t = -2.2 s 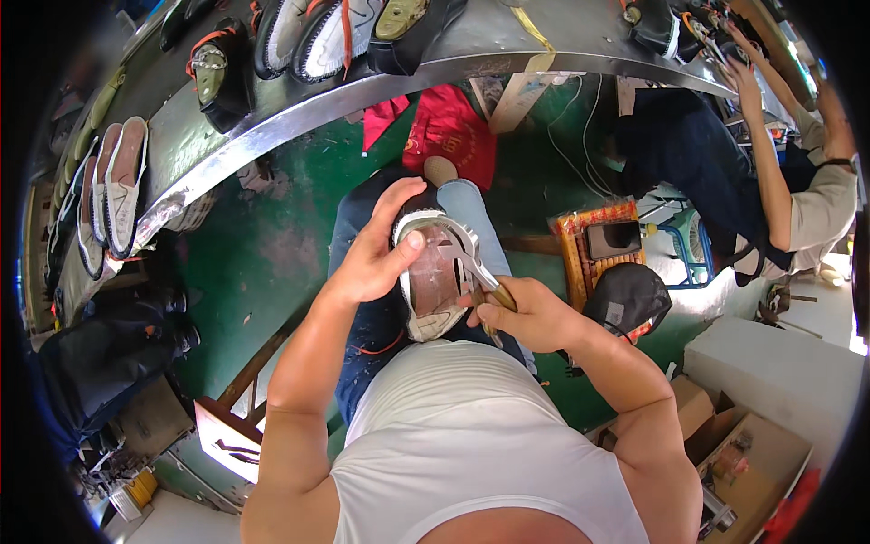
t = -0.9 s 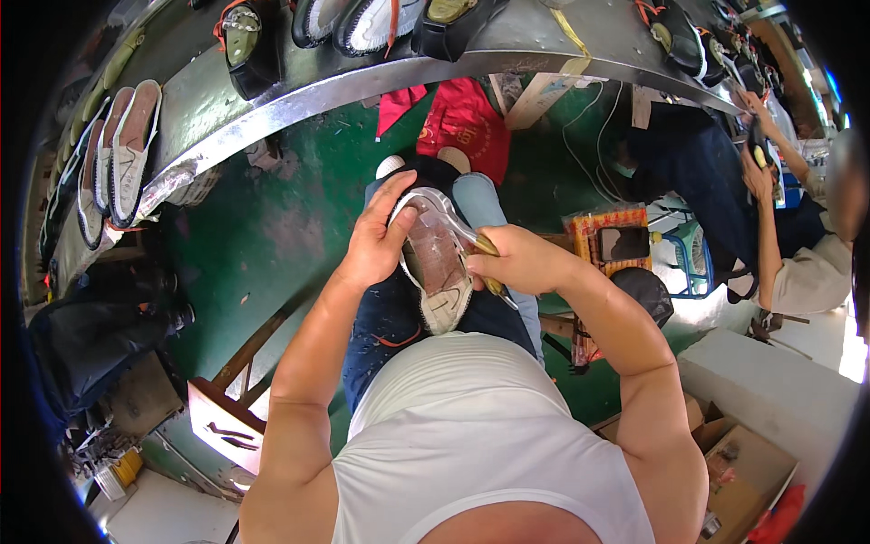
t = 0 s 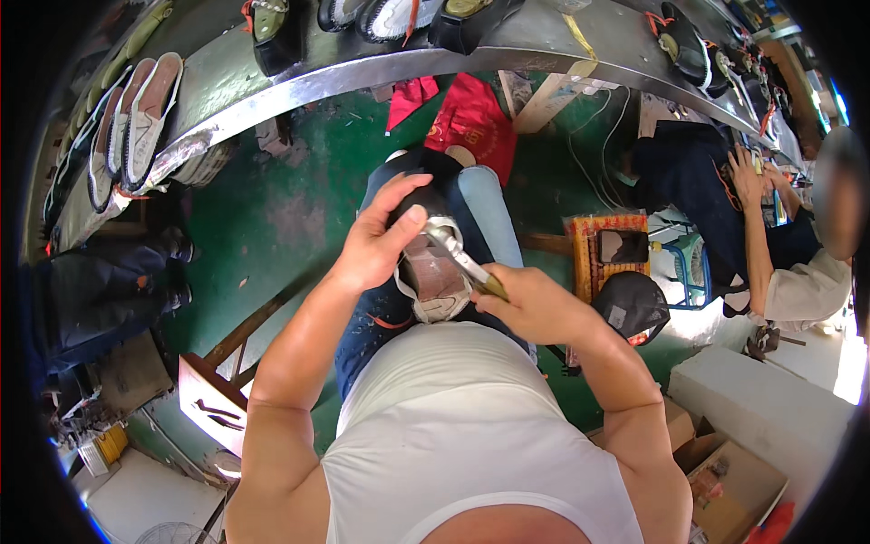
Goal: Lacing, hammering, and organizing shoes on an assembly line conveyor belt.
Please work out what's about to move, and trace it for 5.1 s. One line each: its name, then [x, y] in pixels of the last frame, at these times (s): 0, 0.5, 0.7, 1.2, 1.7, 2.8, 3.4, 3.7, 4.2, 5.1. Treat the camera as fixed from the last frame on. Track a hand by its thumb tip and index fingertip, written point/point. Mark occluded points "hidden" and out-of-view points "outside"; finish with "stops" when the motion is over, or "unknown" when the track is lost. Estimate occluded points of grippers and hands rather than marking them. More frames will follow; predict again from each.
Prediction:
metal lasting pliers with brass-colored handles: [469, 265] [482, 244] [480, 244] [489, 200] [479, 264] [506, 231] [474, 250] [521, 237] [522, 248] [480, 260]
black shoe on a last with red-orange laces: [434, 261] [443, 249] [437, 245] [446, 233] [457, 239] [457, 234] [457, 233] [454, 219] [464, 226] [461, 220]
left hand: [418, 211]/[425, 183] [450, 182]/[459, 165] [437, 174]/[443, 161] [427, 236]/[423, 205] [442, 290]/[420, 232] [447, 246]/[448, 207] [441, 275]/[414, 229] [413, 279]/[410, 206] [466, 224]/[455, 192] [442, 229]/[431, 196]
right hand: [484, 292]/[491, 282] [485, 279]/[479, 276] [491, 278]/[480, 274] [468, 240]/[494, 225] [503, 288]/[496, 259] [512, 263]/[524, 264] [486, 262]/[492, 263] [522, 250]/[507, 263] [516, 277]/[515, 270] [483, 279]/[495, 278]

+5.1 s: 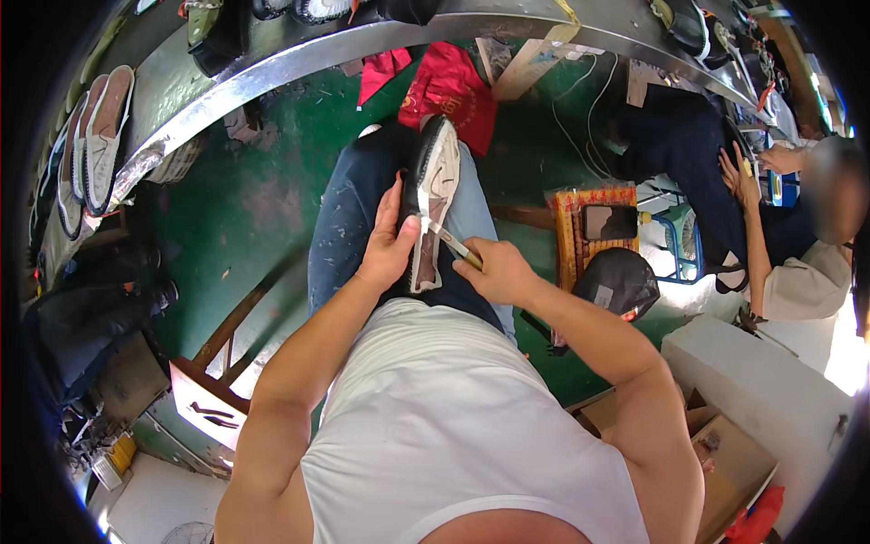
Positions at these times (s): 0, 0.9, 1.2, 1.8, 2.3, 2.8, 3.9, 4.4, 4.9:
metal lasting pliers with brass-colored handles: [454, 243] [459, 218] [461, 178] [442, 228] [485, 223] [483, 210] [482, 210] [483, 208] [484, 202]
black shoe on a last with red-orange laces: [432, 201] [429, 199] [426, 202] [426, 203] [337, 231] [156, 89] [156, 92] [153, 90] [151, 76]
left hand: [411, 213]/[399, 177] [415, 215]/[410, 169] [416, 218]/[421, 178] [433, 276]/[389, 202] [303, 223]/[331, 204] [169, 74]/[137, 54] [139, 54]/[143, 70] [158, 61]/[145, 58] [152, 48]/[155, 34]
right hand: [457, 264]/[470, 261] [452, 235]/[454, 247] [464, 182]/[464, 209] [456, 249]/[473, 244] [489, 229]/[483, 243] [485, 221]/[483, 236] [488, 216]/[483, 236] stops

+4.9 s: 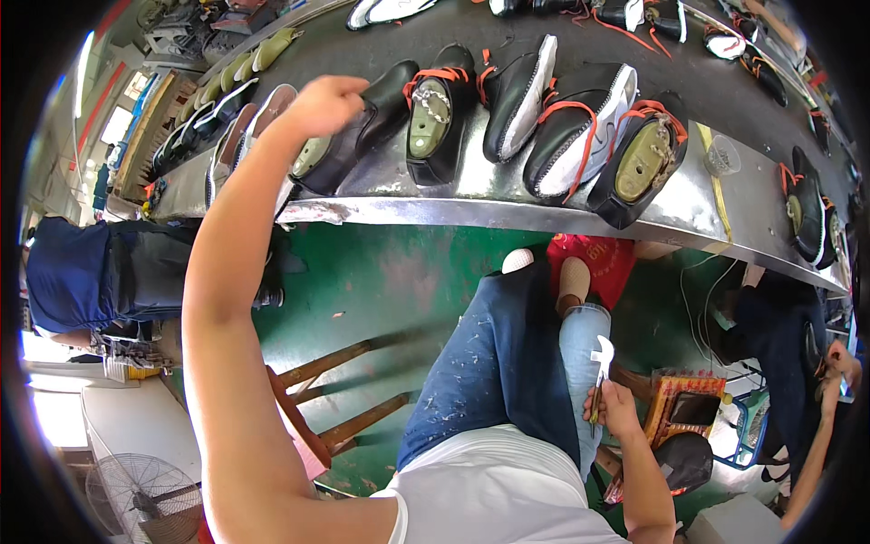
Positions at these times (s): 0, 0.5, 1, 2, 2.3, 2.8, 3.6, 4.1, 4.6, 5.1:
metal lasting pliers with brass-colored handles: [602, 370] [602, 365] [600, 325] [625, 392] [572, 413] [554, 400] [581, 394] [568, 394] [599, 385] [586, 400]
black shoe on a last with red-orange laces: [351, 129] [357, 124] [487, 278] [543, 380] [543, 380] [546, 374] [555, 380] [555, 376] [548, 378] [545, 375]
left hand: [359, 103]/[361, 86] [351, 146]/[325, 132] [459, 378]/[423, 310] [548, 391]/[559, 351] [533, 420]/[546, 349] [533, 421]/[540, 358] [547, 332]/[565, 343] [555, 354]/[569, 343] [566, 366]/[566, 351] [562, 367]/[564, 352]
right hand: [605, 380]/[591, 394] [603, 377]/[590, 391] [585, 353]/[572, 332] [606, 404]/[604, 397] [575, 443]/[581, 441] [557, 421]/[567, 412] [578, 420]/[591, 419] [561, 409]/[569, 412] [587, 407]/[582, 426] [583, 419]/[584, 432]

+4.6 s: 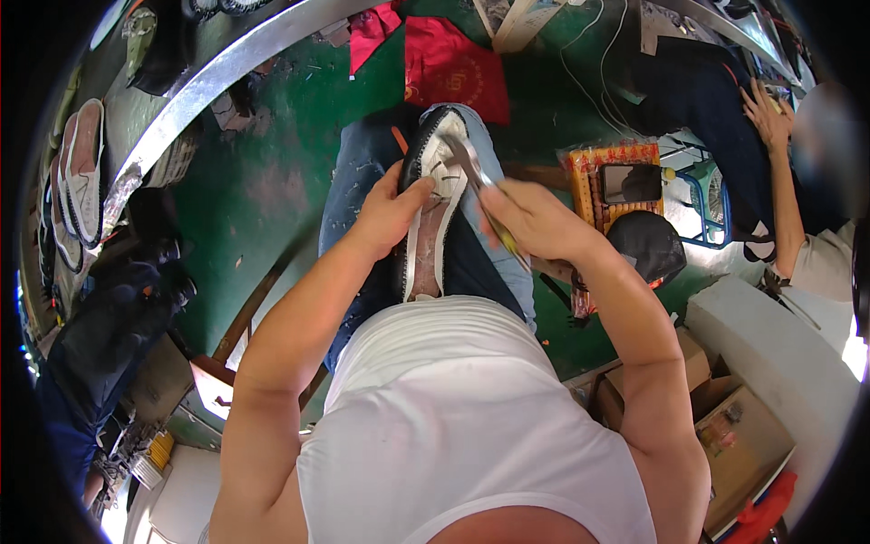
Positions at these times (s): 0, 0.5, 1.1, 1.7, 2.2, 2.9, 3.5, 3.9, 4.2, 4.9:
metal lasting pliers with brass-colored handles: [480, 182] [475, 208] [462, 252] [451, 250] [475, 255] [492, 189] [481, 171] [506, 121] outside outside
black shoe on a last with red-orange laces: [430, 204] [423, 203] [425, 205] [428, 207] [435, 204] [422, 203] [120, 68] stops
left hand: [430, 179]/[429, 163] [426, 182]/[427, 166] [427, 182]/[430, 166] [431, 183]/[432, 166] [424, 246]/[395, 193] [419, 182]/[420, 168] unknown
right hand: [476, 215]/[486, 242] [481, 232]/[496, 248] [472, 274]/[495, 260] [467, 263]/[486, 248] [489, 274]/[513, 277] [495, 187]/[484, 212] [489, 170]/[478, 198] [492, 149]/[498, 150] outside outside

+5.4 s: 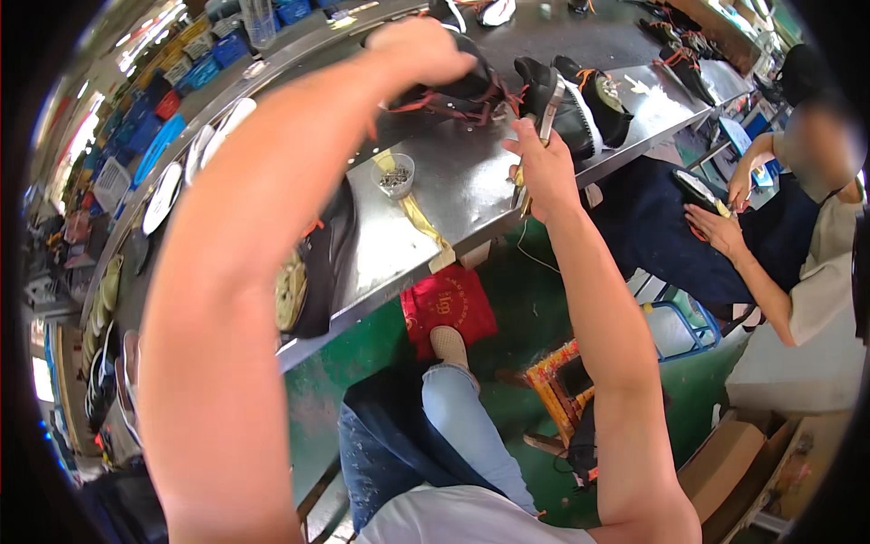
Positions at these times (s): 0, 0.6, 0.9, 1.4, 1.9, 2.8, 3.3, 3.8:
metal lasting pliers with brass-colored handles: [545, 125] [594, 199] [469, 370] [402, 401] [465, 344] [442, 473] [387, 491] [381, 443]
black shoe with orange laces and brown-white underside: [153, 389] [153, 389] [160, 377] [245, 439] [363, 462] [393, 473] [377, 490] [375, 468]
pair of black shoes with white undersides: [442, 82] [468, 151] stops
left hand: [467, 62]/[427, 53] [283, 361]/[260, 347] [165, 399]/[156, 409] [257, 479]/[263, 460] [363, 511]/[340, 488] [375, 454]/[355, 406] [348, 482]/[337, 441] [337, 444]/[328, 417]
right hand: [519, 116]/[511, 127] [568, 216]/[559, 211] [459, 381]/[460, 390] [413, 430]/[423, 404] [469, 365]/[474, 350] [451, 502]/[442, 484] [408, 522]/[407, 514] [387, 458]/[386, 444]

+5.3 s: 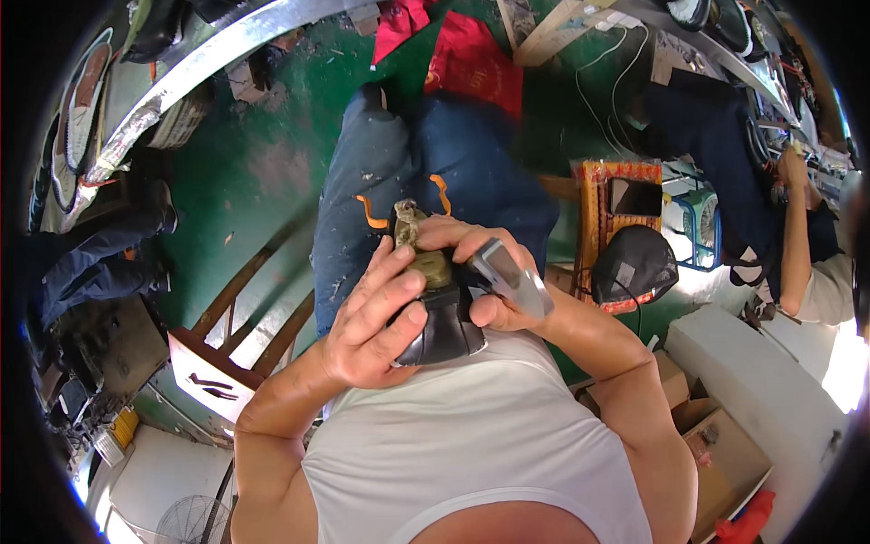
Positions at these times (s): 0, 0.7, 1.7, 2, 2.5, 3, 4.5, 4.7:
metal lasting pliers with brass-colored handles: [514, 282] [514, 239] [502, 146] [503, 168] [474, 202] [467, 200] [530, 168] [552, 174]
black shoe with orange laces and brown-white underside: [435, 292] [446, 279] [441, 174] [446, 175] [456, 177] [457, 156] [456, 150] [443, 140]
left hand: [431, 331]/[425, 306] [464, 335]/[416, 245] [408, 159]/[401, 171] [411, 188]/[427, 170] [429, 225]/[416, 166] [409, 149]/[409, 143] [421, 222]/[414, 155] [428, 135]/[396, 75]
right hand: [470, 323]/[453, 252] [467, 276]/[452, 218] [463, 195]/[474, 171] [483, 185]/[483, 171] [500, 217]/[489, 175] [482, 235]/[489, 218] [526, 191]/[518, 200] [539, 200]/[534, 189]

